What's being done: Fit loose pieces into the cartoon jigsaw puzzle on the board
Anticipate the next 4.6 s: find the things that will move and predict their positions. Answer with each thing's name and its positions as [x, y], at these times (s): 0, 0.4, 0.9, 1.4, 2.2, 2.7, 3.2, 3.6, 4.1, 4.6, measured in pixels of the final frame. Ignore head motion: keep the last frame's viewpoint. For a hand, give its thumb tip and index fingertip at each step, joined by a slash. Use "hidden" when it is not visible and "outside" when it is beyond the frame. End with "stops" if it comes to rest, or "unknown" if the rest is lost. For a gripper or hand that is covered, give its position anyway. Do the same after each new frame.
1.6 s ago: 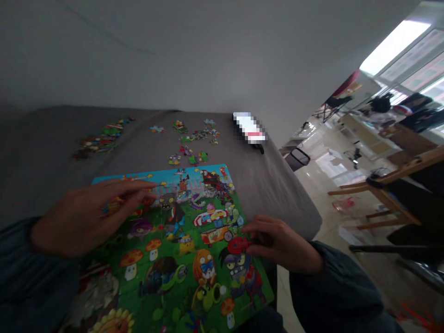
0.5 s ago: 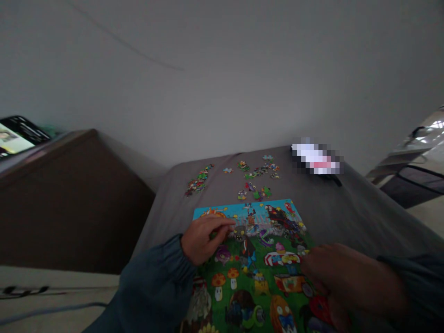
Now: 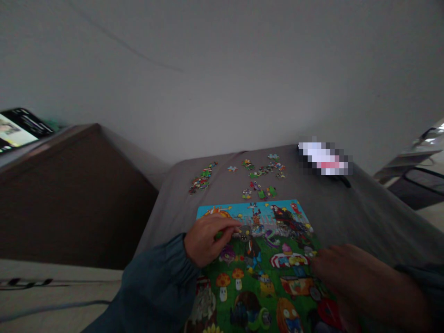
red jigsaw piece: hidden hidden hidden hidden hidden [202, 169] [271, 223] [291, 246] [290, 244] [298, 224]
left hand: [234, 228]/[244, 227] [233, 228]/[243, 226] [200, 196]/[200, 191] [206, 179]/[203, 173] [205, 175]/[202, 172] [211, 166]/[208, 167] [272, 230]/[266, 235] [262, 237]/[264, 238] [268, 252]/[273, 256] [261, 253]/[270, 252]

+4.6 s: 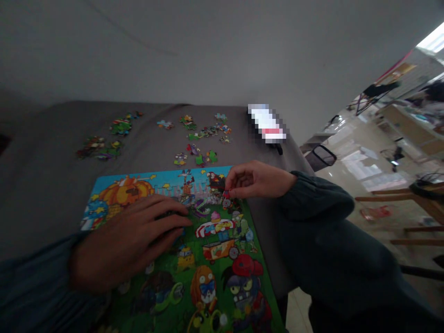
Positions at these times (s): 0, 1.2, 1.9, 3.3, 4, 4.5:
red jigsaw piece: [227, 195] [235, 245] [215, 237] [218, 230] stops
green jigsaw piece: hidden hidden hidden [101, 150] [101, 150] [127, 170]
left hand: [179, 234]/[192, 229] [183, 241]/[202, 238] [184, 238]/[200, 238] [182, 240]/[199, 238] [56, 152]/[59, 142] unknown
right hand: [227, 200]/[227, 194] [244, 254]/[235, 252] [232, 263]/[219, 248] [226, 261]/[237, 237] [219, 181]/[212, 177] [220, 180]/[213, 181]

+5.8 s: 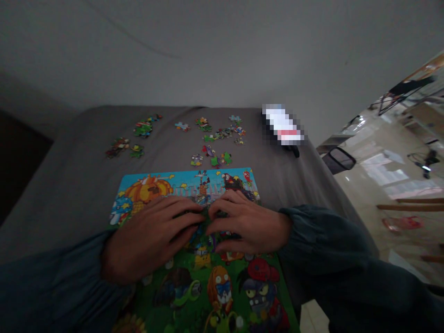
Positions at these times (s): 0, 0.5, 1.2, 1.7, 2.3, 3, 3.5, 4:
dark multicolored jigsaw piece: [222, 133] [222, 133] [222, 133] [222, 133] [222, 133] [222, 133] [224, 130] [208, 188]
left hand: [195, 226]/[205, 224] [194, 227]/[204, 224] [195, 226]/[206, 222] [196, 229]/[211, 222] [198, 229]/[210, 221] [197, 233]/[212, 221] [196, 233]/[213, 219] [190, 203]/[197, 180]
right hand: [214, 252]/[207, 236] [218, 252]/[213, 237] [214, 218]/[212, 212] [217, 223]/[218, 223] [217, 224]/[213, 217] [233, 143]/[234, 138] [224, 135]/[225, 131] [201, 195]/[206, 191]

